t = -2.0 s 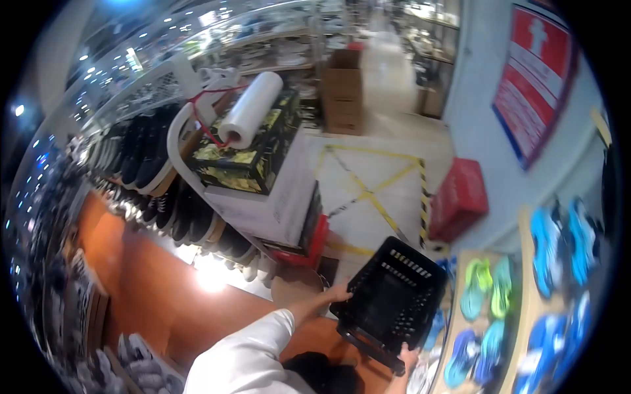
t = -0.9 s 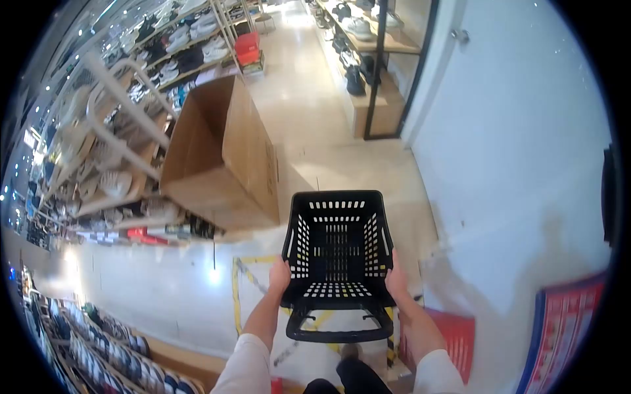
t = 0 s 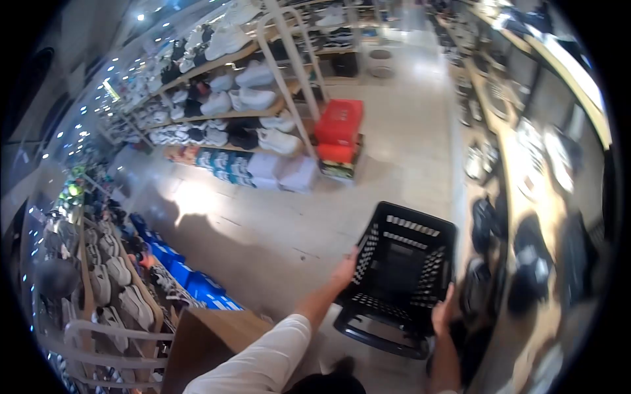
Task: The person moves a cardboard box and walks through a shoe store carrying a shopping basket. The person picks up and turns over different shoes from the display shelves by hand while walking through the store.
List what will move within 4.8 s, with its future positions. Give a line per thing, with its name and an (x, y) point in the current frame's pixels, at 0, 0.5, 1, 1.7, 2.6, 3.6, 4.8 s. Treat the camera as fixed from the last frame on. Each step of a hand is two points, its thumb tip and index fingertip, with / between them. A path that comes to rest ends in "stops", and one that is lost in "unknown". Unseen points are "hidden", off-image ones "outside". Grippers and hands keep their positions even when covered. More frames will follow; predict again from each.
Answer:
black plastic shopping basket: (401, 270) (424, 114) (421, 53) (421, 28) (414, 7) outside outside
left hand: (350, 267)/(353, 245) (390, 117)/(389, 108) (397, 55)/(395, 51) (406, 29)/(405, 27) (403, 8)/(402, 7) outside outside
right hand: (443, 300)/(454, 280) (459, 130)/(462, 118) (446, 59)/(446, 54) (437, 32)/(437, 30) (426, 7)/(426, 6) outside outside

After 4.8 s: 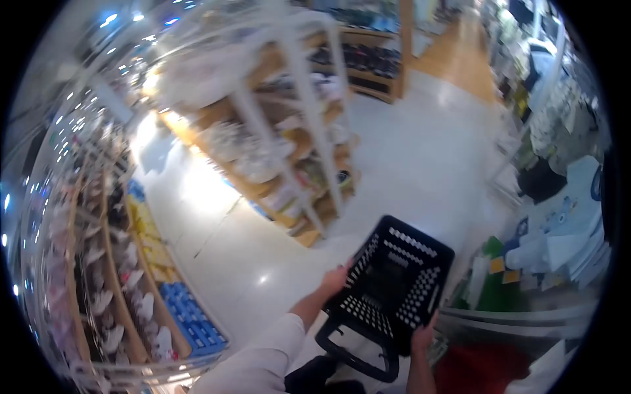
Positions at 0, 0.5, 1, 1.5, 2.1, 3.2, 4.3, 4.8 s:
black plastic shopping basket: (392, 282) (434, 170) (420, 97) (368, 59) (304, 42) (225, 51) (178, 72) (159, 89)
left hand: (344, 276)/(350, 256) (394, 173)/(390, 160) (396, 107)/(388, 100) (353, 69)/(345, 66) (293, 53)/(287, 53) (214, 59)/(212, 60) (182, 72)/(178, 75) (162, 90)/(158, 93)
right hand: (424, 327)/(439, 310) (475, 193)/(477, 177) (457, 108)/(455, 98) (397, 58)/(392, 52) (325, 36)/(322, 33) (238, 44)/(237, 42) (184, 65)/(181, 67) (166, 80)/(162, 83)

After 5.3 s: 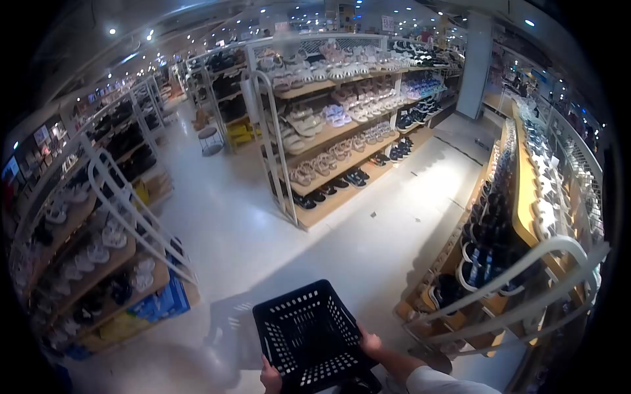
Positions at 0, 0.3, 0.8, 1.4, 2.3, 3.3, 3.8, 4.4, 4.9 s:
black plastic shopping basket: (311, 336) (275, 283) (231, 208) (212, 162) (223, 122) (287, 92) (318, 83) (353, 80) (368, 74)
left hand: (274, 365)/(260, 354) (247, 319)/(235, 310) (209, 240)/(205, 233) (193, 188)/(192, 182) (208, 137)/(210, 134) (275, 101)/(278, 98) (306, 91)/(308, 90) (342, 86)/(344, 85) (359, 81)/(361, 79)
right hand: (360, 337)/(359, 320) (323, 292)/(322, 277) (274, 227)/(274, 215) (238, 178)/(242, 170) (235, 139)/(241, 133) (293, 109)/(300, 106) (325, 97)/(330, 95) (360, 94)/(364, 93) (376, 85)/(380, 84)

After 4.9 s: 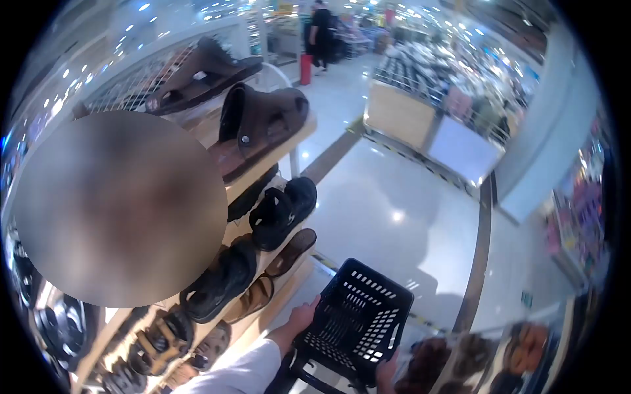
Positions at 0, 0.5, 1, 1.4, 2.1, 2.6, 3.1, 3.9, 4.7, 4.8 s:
black plastic shopping basket: (355, 321) (376, 277) (373, 284) (319, 309) (25, 242) stops
brown leather sandal with black sole: (125, 214) (125, 214) (125, 214) (125, 214) (105, 275) (130, 298) (115, 319) (141, 316) (130, 307) (127, 305)
left hand: (310, 311)/(317, 294) (337, 275)/(341, 258) outside (107, 341)/(86, 312) (72, 301)/(65, 286) (54, 315)/(38, 294) unknown
right hand: (385, 360)/(401, 346) (408, 315)/(418, 302) (420, 317)/(416, 311) (398, 313)/(384, 309) (192, 289)/(192, 194) (184, 188)/(190, 156) (180, 169)/(191, 214) (208, 189)/(228, 214) (188, 149)/(180, 144) (185, 146)/(178, 136)

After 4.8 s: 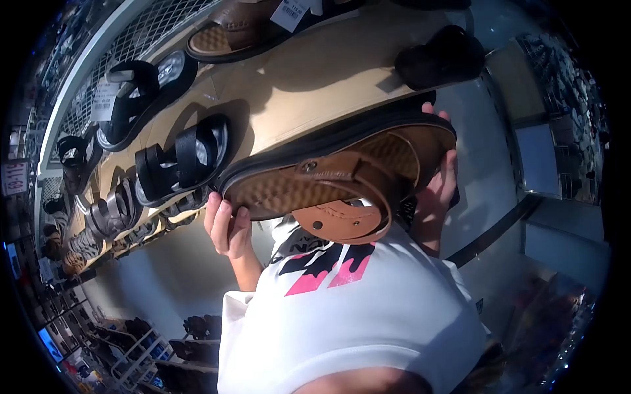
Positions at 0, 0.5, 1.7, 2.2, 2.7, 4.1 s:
black plastic shopping basket: (397, 194) (397, 194) (397, 194) (493, 212) (508, 173) (510, 57)
brown leather sandal with black sole: (338, 175) (335, 165) (317, 100) (317, 100) (317, 100) hidden
left hand: (243, 200)/(243, 208) (239, 207)/(238, 207) (294, 189)/(300, 185) (443, 215)/(439, 212) (456, 189)/(447, 183) (481, 79)/(474, 83)
right hand: (458, 148)/(440, 111) (452, 133)/(431, 104) (413, 169)/(416, 177) (419, 226)/(423, 230) (451, 189)/(453, 193) (492, 87)/(488, 84)

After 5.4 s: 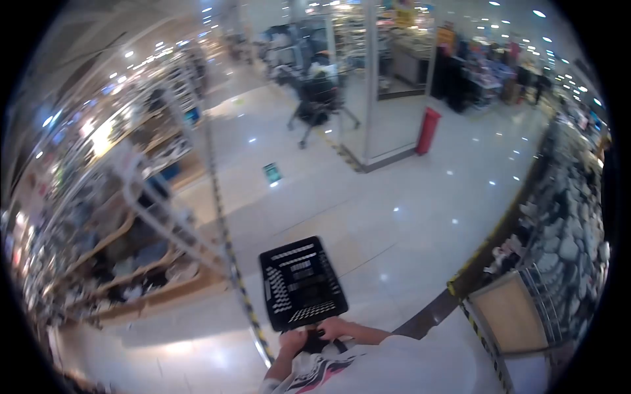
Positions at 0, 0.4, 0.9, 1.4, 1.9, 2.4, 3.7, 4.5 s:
black plastic shopping basket: (302, 283) (261, 224) (245, 166) (220, 148) (212, 117) (209, 104) (204, 83) (207, 75)
left hand: (303, 332)/(298, 336) (277, 277)/(274, 284) (250, 212)/(248, 220) (231, 172)/(231, 179) (215, 138)/(214, 144) (209, 121)/(208, 127) (204, 96)/(202, 99) (208, 85)/(206, 87)
right hand: (319, 338)/(320, 332) (290, 275)/(291, 271) (260, 207)/(263, 207) (244, 177)/(246, 177) (222, 140)/(225, 140) (215, 122)/(217, 124) (206, 94)/(208, 95) (211, 85)/(212, 85)

